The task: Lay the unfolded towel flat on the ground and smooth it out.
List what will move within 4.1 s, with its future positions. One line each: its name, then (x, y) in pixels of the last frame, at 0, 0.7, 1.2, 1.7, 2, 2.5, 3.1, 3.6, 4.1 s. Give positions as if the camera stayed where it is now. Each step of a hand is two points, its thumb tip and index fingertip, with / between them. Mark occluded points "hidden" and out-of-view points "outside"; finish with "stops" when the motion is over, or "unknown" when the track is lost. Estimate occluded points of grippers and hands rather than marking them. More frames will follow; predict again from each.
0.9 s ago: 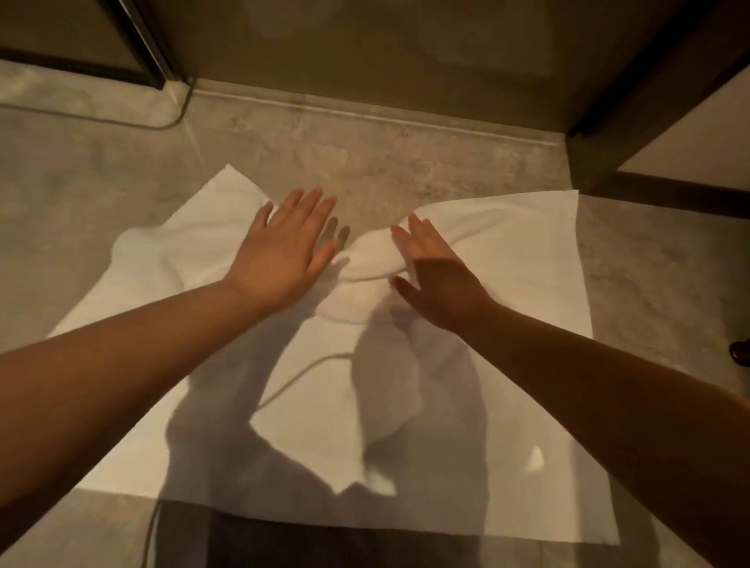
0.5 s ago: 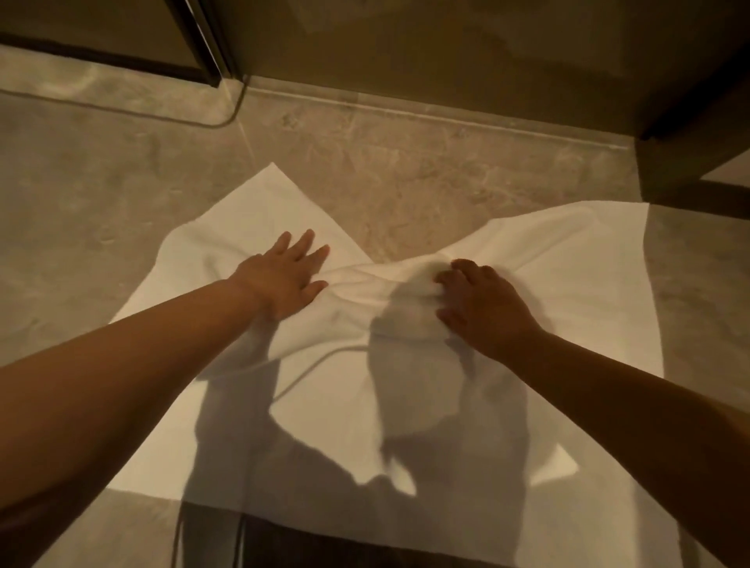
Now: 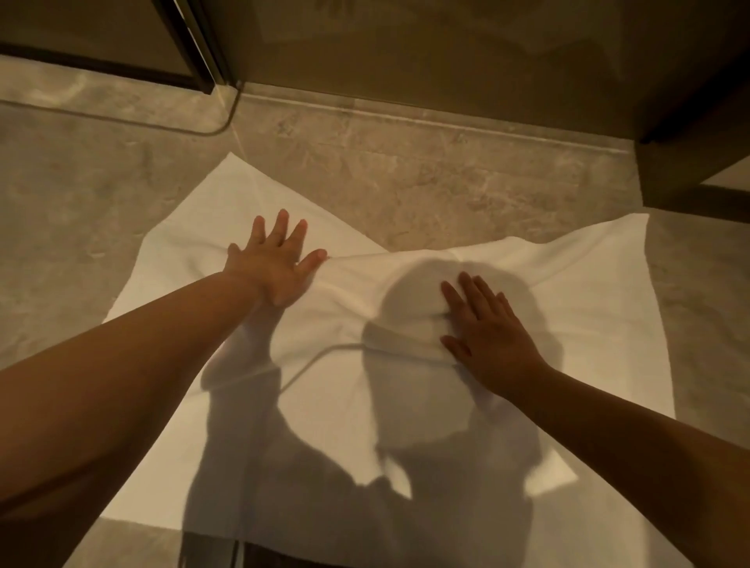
white towel: (387, 381) (377, 356) (379, 350) (408, 341) (406, 336) (408, 340) (411, 344) (393, 345) (393, 348)
left hand: (321, 252)/(303, 220) (336, 267)/(333, 226) (376, 311)/(372, 258) (381, 339)/(391, 285) (360, 293)/(350, 245) (349, 309)/(325, 263) (357, 338)/(330, 277) (369, 377)/(367, 320) (378, 387)/(380, 330)
right hand: (441, 333)/(447, 279) (440, 329)/(445, 267) (472, 336)/(492, 278) (515, 334)/(533, 277) (510, 329)/(531, 272) (501, 337)/(540, 290) (501, 354)/(541, 304) (493, 383)/(522, 322) (480, 394)/(507, 321)

